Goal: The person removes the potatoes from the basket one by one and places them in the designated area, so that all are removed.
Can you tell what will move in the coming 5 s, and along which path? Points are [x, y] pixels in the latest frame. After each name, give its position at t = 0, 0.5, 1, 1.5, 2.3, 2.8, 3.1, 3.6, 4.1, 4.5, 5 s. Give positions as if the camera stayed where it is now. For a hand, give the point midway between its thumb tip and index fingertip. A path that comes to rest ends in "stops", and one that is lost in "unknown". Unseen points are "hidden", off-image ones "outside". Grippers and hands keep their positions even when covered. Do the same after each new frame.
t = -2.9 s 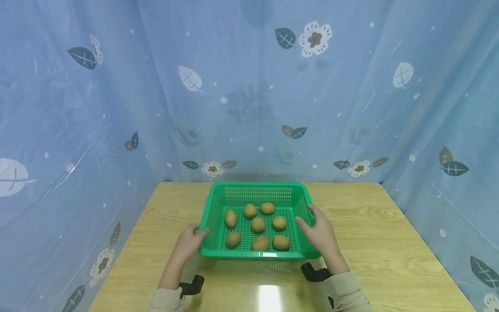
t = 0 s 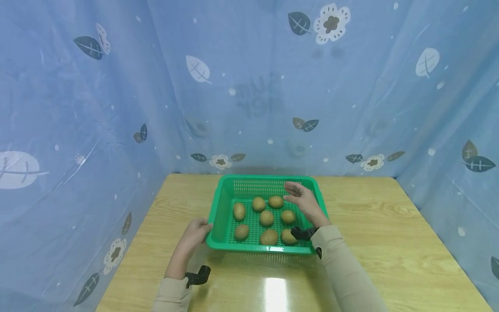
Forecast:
small round yellow potato: [288, 217] [288, 217] [288, 217] [288, 217] [287, 216] [286, 217] [285, 217] [284, 216] [286, 213] [285, 207] [287, 198]
right hand: [286, 190] [287, 198] [289, 206] [289, 210] [287, 214] [284, 216] [284, 216] [283, 217] [285, 212] [285, 206] [287, 196]

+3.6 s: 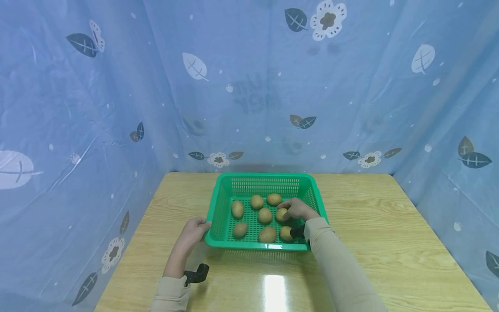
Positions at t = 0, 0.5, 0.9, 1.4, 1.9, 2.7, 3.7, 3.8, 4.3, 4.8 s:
small round yellow potato: [282, 214] [284, 211] [284, 205] [285, 196] [289, 186] [299, 177] [340, 175] [342, 178] [343, 193] [338, 203]
right hand: [282, 214] [283, 210] [283, 204] [284, 194] [288, 183] [300, 174] [341, 173] [344, 175] [346, 190] [342, 200]

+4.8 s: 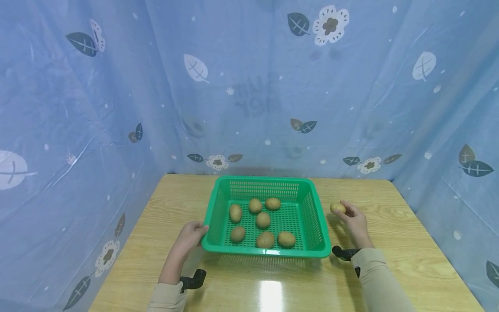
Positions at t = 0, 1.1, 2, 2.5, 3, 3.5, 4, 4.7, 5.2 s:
right hand: [341, 205] [336, 207] [339, 208] [340, 208] [344, 209] [349, 203] [349, 194] [345, 182] [331, 178]

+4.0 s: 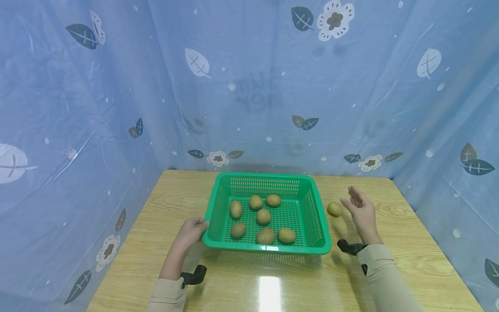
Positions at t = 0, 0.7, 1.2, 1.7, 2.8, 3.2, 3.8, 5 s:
right hand: [350, 192] [346, 180] [332, 176] [314, 175] [290, 184] [285, 191] [282, 206] [284, 228]

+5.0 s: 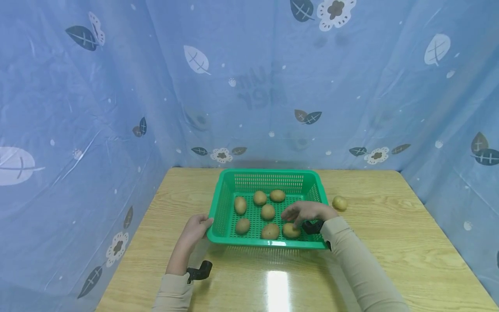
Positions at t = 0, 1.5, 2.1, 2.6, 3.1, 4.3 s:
oval yellow-brown potato: [292, 231] [291, 231] [288, 225] [286, 215] [284, 201] [295, 181]
right hand: [288, 223] [290, 232] [288, 225] [285, 214] [284, 200] [297, 179]

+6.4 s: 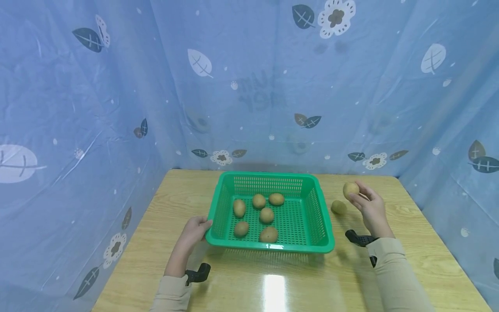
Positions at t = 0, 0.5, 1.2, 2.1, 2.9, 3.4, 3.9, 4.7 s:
oval yellow-brown potato: [351, 191] [357, 200] [357, 207] stops
right hand: [356, 187] [363, 196] [361, 203] [361, 202] [365, 204] [371, 200] [366, 189] [351, 177]

